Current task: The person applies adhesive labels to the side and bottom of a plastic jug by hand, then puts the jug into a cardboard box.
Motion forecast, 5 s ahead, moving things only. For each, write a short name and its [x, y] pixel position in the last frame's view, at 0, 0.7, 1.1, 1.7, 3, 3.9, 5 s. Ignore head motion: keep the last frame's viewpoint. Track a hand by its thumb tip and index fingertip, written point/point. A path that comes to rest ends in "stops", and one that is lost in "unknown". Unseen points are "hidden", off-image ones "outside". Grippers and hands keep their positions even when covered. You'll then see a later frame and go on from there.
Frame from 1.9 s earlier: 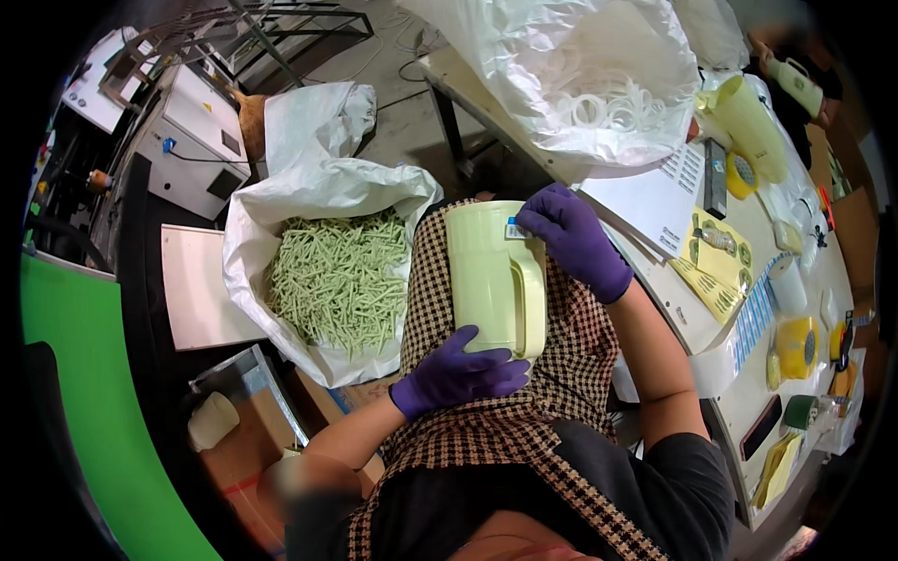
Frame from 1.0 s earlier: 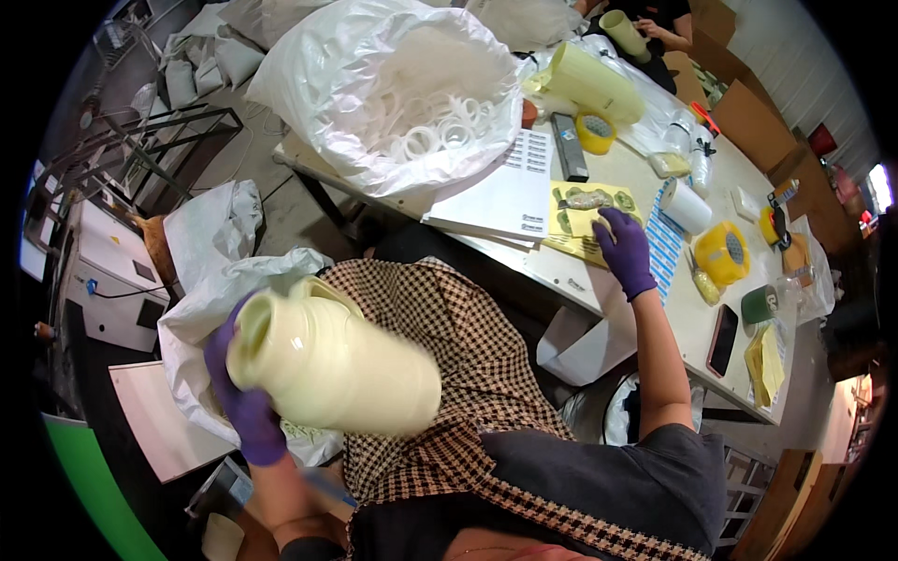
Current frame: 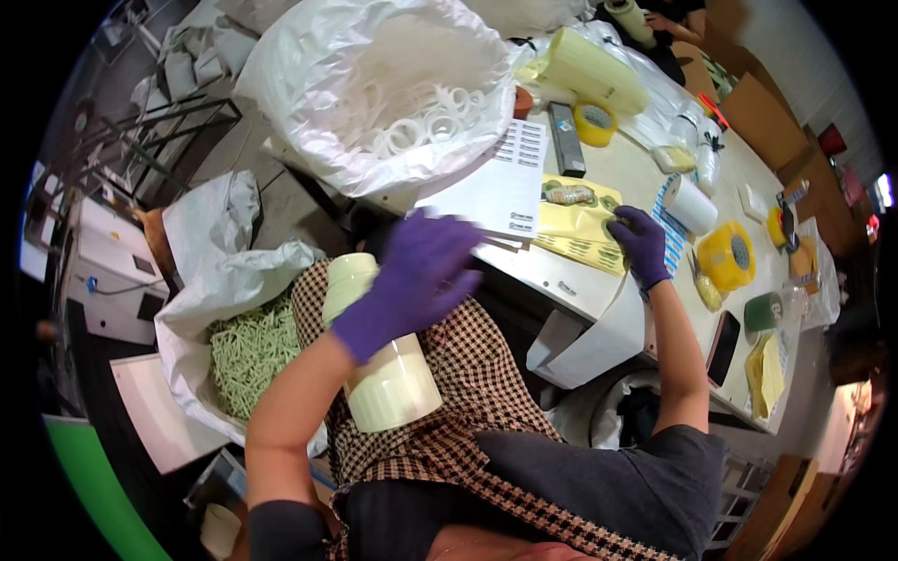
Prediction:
pale green plastic jug: [382, 358] [382, 358] [355, 375] [361, 371] [378, 344] [386, 343] [386, 343]
small knife with wrapped handle: [568, 195] [568, 195] [568, 195] [568, 195] [568, 195] [567, 187] [564, 222]
green emblem sticker: hidden hidden [412, 355] [391, 368] hidden hidden hidden
left hand: [472, 275]/[483, 238] [493, 215]/[495, 208] [301, 294]/[307, 308] [307, 295]/[315, 302] [412, 426]/[337, 361] [378, 362]/[383, 334] [507, 270]/[519, 250]
right hand: [613, 225]/[617, 214] [617, 301]/[618, 302] [414, 334]/[405, 329] [384, 348]/[382, 344] [439, 377]/[402, 356] [567, 205]/[568, 181] [567, 231]/[569, 213]

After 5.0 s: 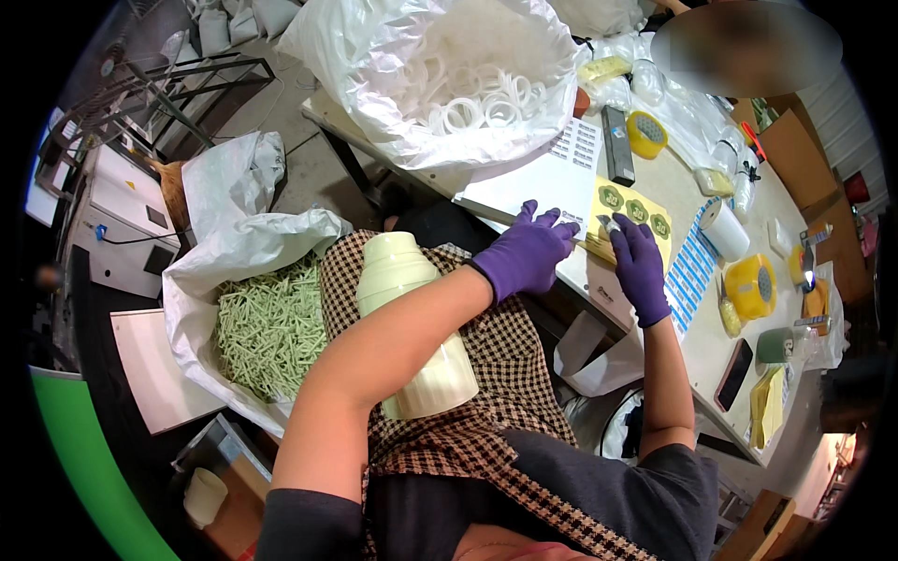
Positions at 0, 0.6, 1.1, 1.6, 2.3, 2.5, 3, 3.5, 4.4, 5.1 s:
pale green plastic jug: [415, 325] [415, 325] [415, 325] [413, 344] [420, 346] [412, 343] [585, 235] hidden hidden [707, 100]
pale green plastic jug: [290, 530] [290, 530] [290, 530] [290, 530] [290, 530] [290, 530] [290, 530] [300, 539] [261, 409] [291, 381]
small knife with wrapped handle: [608, 227] hidden hidden hidden hidden hidden hidden hidden [630, 218] [630, 218]
left hand: [545, 267]/[559, 248] [546, 268]/[551, 251] [547, 262]/[548, 248] [392, 270]/[391, 236] [416, 327]/[406, 236] [407, 331]/[399, 236] [372, 406]/[353, 374] [297, 502]/[288, 494] [350, 409]/[286, 394] [358, 389]/[316, 361]
right hand: [609, 237]/[613, 219] [585, 239]/[585, 230] [614, 209]/[607, 193] [453, 341]/[423, 324] [471, 346]/[432, 321] [560, 280]/[550, 239] [595, 228]/[593, 202] [528, 233]/[525, 195] [320, 384]/[292, 355] [373, 403]/[355, 390]

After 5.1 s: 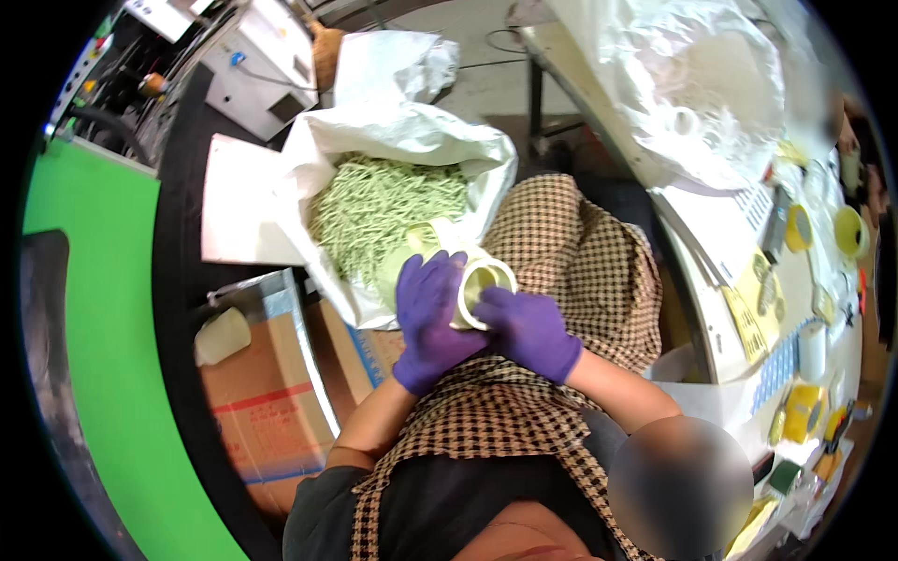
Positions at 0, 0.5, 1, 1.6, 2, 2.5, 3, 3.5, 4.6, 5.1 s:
pale green plastic jug: [438, 273] [379, 223] [438, 276] [428, 274] [440, 274] [421, 267] [452, 260] [563, 254] [561, 263] [562, 269]
white plastic ring: hidden hidden hidden [520, 287] [554, 246] hidden hidden hidden hidden hidden
blue and white barcode label: hidden hidden hidden hidden hidden hidden hidden hidden [687, 286] [610, 211]
left hand: [488, 313]/[470, 266] [392, 242]/[329, 200] [463, 308]/[400, 249] [463, 305]/[386, 240] [474, 303]/[407, 236] [489, 313]/[456, 247] [505, 295]/[487, 236] [525, 364]/[542, 366] [530, 357]/[557, 376] [532, 358]/[557, 377]
right hand: [486, 333]/[477, 312] [584, 229]/[569, 200] [709, 137]/[714, 132] [540, 304]/[536, 294] [552, 275]/[552, 268] [482, 303]/[467, 291] [491, 321]/[485, 299] [756, 380]/[774, 375] [698, 290]/[698, 287] [617, 198]/[614, 208]

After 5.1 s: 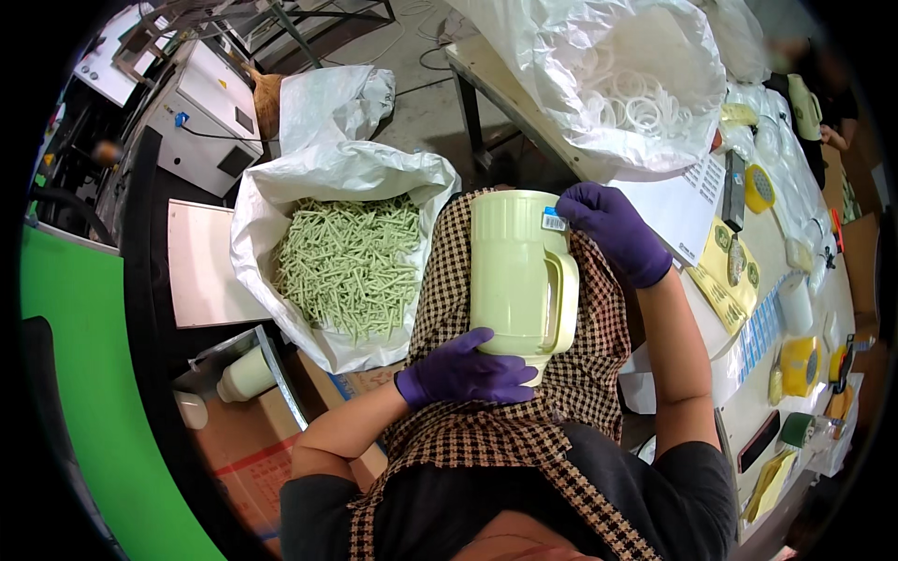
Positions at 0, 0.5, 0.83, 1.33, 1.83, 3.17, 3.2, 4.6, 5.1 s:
pale green plastic jug: [519, 283] [485, 277] [525, 289] [514, 285] [501, 275] [502, 279] [502, 279] [476, 316] [519, 300]
green emblem sticker: hidden hidden hidden hidden hidden [707, 239] [707, 239] [506, 327] hidden
left hand: [503, 376]/[530, 391] [467, 368]/[446, 285] [520, 203]/[499, 178] [527, 387]/[468, 294] [525, 378]/[467, 285] [670, 305]/[694, 274] [669, 304]/[694, 274] [432, 218]/[438, 235] [536, 207]/[516, 204]
right hand: [558, 204]/[559, 214] [593, 211]/[606, 180] [549, 404]/[566, 315] [521, 353]/[539, 306] [524, 343]/[535, 300] [712, 270]/[717, 245] [711, 269]/[715, 246] [537, 352]/[521, 329] [688, 308]/[697, 285]

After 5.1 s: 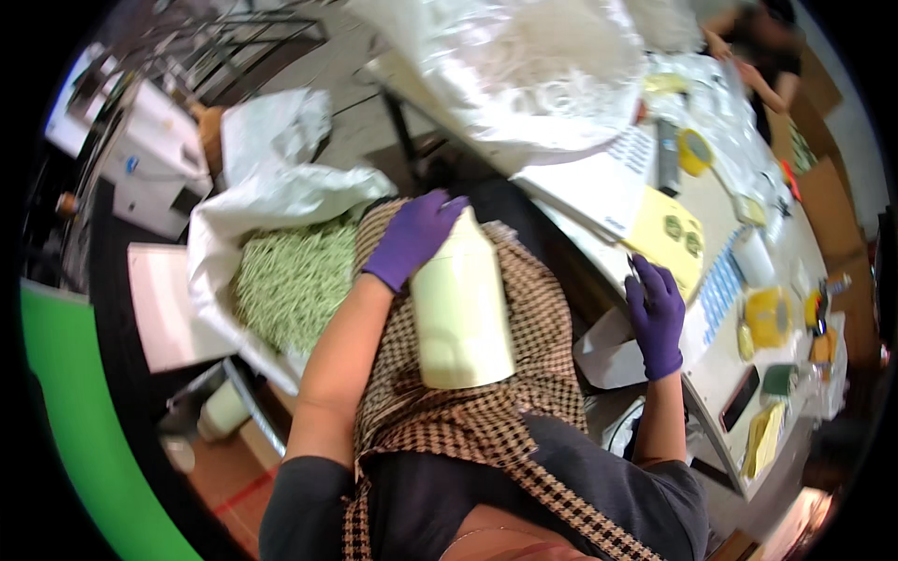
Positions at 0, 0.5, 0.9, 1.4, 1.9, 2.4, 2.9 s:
left hand: [463, 205]/[445, 205] [583, 239]/[603, 221] [583, 238]/[603, 224] [582, 239]/[604, 225] [592, 226]/[613, 209] [500, 209]/[521, 190] [581, 221]/[599, 204]
right hand: [632, 282]/[638, 258] [629, 236]/[630, 223] [623, 253]/[625, 242] [622, 250]/[625, 244] [642, 240]/[637, 224] [633, 236]/[629, 222] [705, 177]/[699, 157]

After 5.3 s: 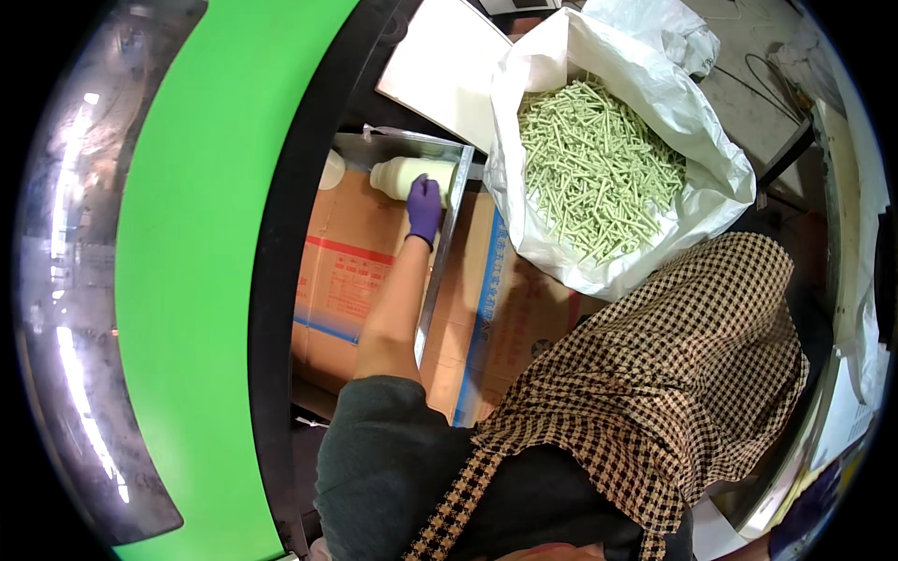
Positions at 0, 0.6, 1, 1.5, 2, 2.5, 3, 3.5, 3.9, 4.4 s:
pale green plastic jug: [414, 180] [404, 182] [455, 184] [659, 213] [767, 370] [771, 377] [766, 371] [768, 348] [690, 284] [689, 287]
left hand: [435, 181]/[428, 175] [401, 201]/[379, 190] [314, 236]/[313, 236] [585, 252]/[584, 207] [673, 415]/[725, 325] [695, 439]/[745, 317] [682, 427]/[732, 305] [752, 285]/[744, 161] [670, 310]/[666, 210] [685, 350]/[708, 292]

